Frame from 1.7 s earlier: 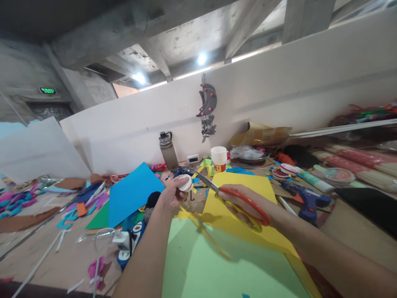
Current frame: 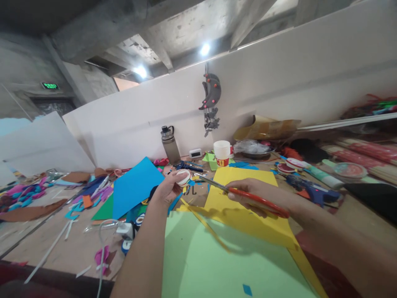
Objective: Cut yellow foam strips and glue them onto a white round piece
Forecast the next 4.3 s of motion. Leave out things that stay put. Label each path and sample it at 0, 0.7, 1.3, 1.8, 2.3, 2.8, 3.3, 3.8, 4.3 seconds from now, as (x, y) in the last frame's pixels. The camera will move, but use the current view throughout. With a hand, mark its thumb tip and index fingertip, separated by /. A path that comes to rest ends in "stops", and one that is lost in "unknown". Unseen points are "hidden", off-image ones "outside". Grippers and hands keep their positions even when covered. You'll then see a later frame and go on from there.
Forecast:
scissors with red and yellow handles: (239, 195) (238, 195) (238, 196) (238, 196) (239, 196) (238, 196) (238, 196) (233, 186) (226, 193)
white round piece: (182, 177) (183, 177) (184, 178) (184, 178) (184, 178) (185, 179) (184, 178) (184, 174) (195, 174)
left hand: (187, 173)/(184, 171) (187, 174)/(185, 171) (188, 175)/(187, 172) (188, 175)/(187, 173) (189, 175)/(188, 173) (189, 176)/(187, 173) (189, 176)/(187, 172) (187, 170)/(186, 168) (194, 167)/(191, 167)
right hand: (226, 197)/(228, 198) (225, 195)/(234, 201) (226, 196)/(238, 204) (225, 196)/(239, 204) (226, 199)/(236, 203) (225, 197)/(236, 204) (224, 197)/(234, 205) (222, 186)/(224, 187) (215, 188)/(221, 195)

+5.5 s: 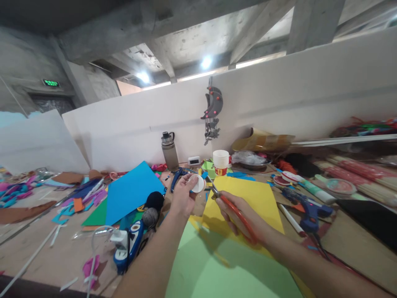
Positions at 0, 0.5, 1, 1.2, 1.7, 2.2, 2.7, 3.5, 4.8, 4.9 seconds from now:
scissors with red and yellow handles: (226, 204) (226, 203) (233, 190) (236, 186) (239, 188) (235, 186) (231, 202) (233, 204) (228, 202) (227, 203)
white round piece: (197, 183) (196, 183) (197, 184) (199, 183) (212, 190) (191, 178) (183, 180) (184, 182) (193, 182) (195, 183)
left hand: (197, 175)/(193, 174) (198, 175)/(192, 175) (196, 175)/(191, 174) (199, 175)/(194, 175) (215, 185)/(208, 179) (197, 176)/(194, 174) (190, 179)/(187, 176) (192, 180)/(188, 177) (195, 179)/(191, 176) (197, 181)/(194, 177)
right hand: (216, 198)/(219, 207) (216, 198)/(220, 206) (221, 188)/(227, 194) (221, 189)/(229, 184) (222, 190)/(228, 181) (227, 183)/(226, 183) (219, 205)/(225, 207) (220, 207)/(227, 211) (216, 200)/(220, 202) (216, 199)/(219, 204)

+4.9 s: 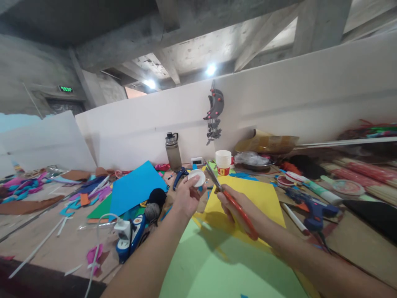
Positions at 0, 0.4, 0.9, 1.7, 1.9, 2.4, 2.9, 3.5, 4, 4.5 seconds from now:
scissors with red and yellow handles: (227, 197) (226, 200) (225, 202) (225, 203) (225, 203) (239, 185) (237, 190) (243, 179) (242, 183) (244, 183)
white round piece: (197, 178) (199, 180) (201, 182) (201, 182) (202, 183) (202, 182) (209, 186) (219, 182) (209, 178) (220, 184)
left hand: (199, 176)/(196, 172) (200, 178)/(197, 175) (201, 179)/(199, 177) (202, 180)/(200, 179) (202, 180)/(200, 179) (210, 184)/(203, 183) (213, 189)/(216, 191) (217, 181)/(214, 177) (210, 186)/(211, 184) (222, 195)/(219, 187)
right hand: (216, 193)/(220, 198) (213, 196)/(219, 203) (212, 197)/(218, 204) (211, 198)/(218, 205) (212, 197)/(219, 204) (224, 180)/(226, 181) (219, 188)/(223, 182) (225, 184)/(233, 175) (225, 182)/(228, 176) (226, 182)/(232, 180)

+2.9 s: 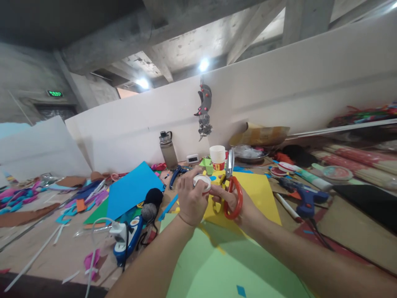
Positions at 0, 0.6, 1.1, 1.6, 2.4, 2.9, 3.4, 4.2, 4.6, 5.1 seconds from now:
scissors with red and yellow handles: (230, 185) (236, 174) (236, 177) (238, 177) (232, 178) (227, 219) (227, 231) stops
white round piece: (202, 183) (212, 179) (202, 175) (213, 180) (197, 180) (183, 175) (187, 174) (197, 179) (196, 180) (193, 179)
left hand: (207, 186)/(209, 188) (210, 178)/(207, 174) (204, 183)/(204, 181) (215, 191)/(212, 183) (200, 177)/(197, 177) (185, 172)/(181, 172) (188, 173)/(185, 172) (198, 177)/(195, 175) (197, 179)/(194, 178) (194, 179)/(191, 176)
right hand: (212, 184)/(216, 178) (217, 180)/(226, 171) (218, 178)/(221, 172) (219, 178)/(225, 175) (221, 181)/(225, 175) (219, 223)/(215, 213) (231, 234)/(218, 231) (232, 181)/(231, 184) (236, 176)/(233, 179) (229, 175)/(225, 175)

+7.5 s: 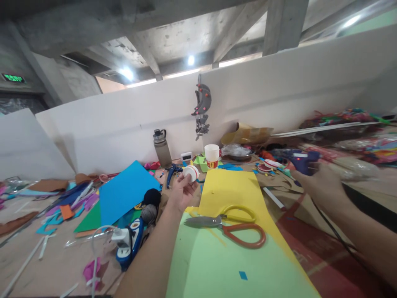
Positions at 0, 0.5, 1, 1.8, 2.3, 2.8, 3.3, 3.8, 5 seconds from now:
white round piece: (190, 174) (191, 175) (216, 185) (219, 184) (203, 173) (197, 174) stops
blue hot glue gun: hidden (239, 158) (239, 169) (243, 167) (247, 160) (242, 164) (238, 167) (237, 167) hidden
left hand: (191, 173)/(188, 170) (191, 174)/(188, 172) (213, 188)/(211, 187) (215, 182)/(215, 180) (201, 177)/(197, 173) (194, 174)/(192, 172) stops

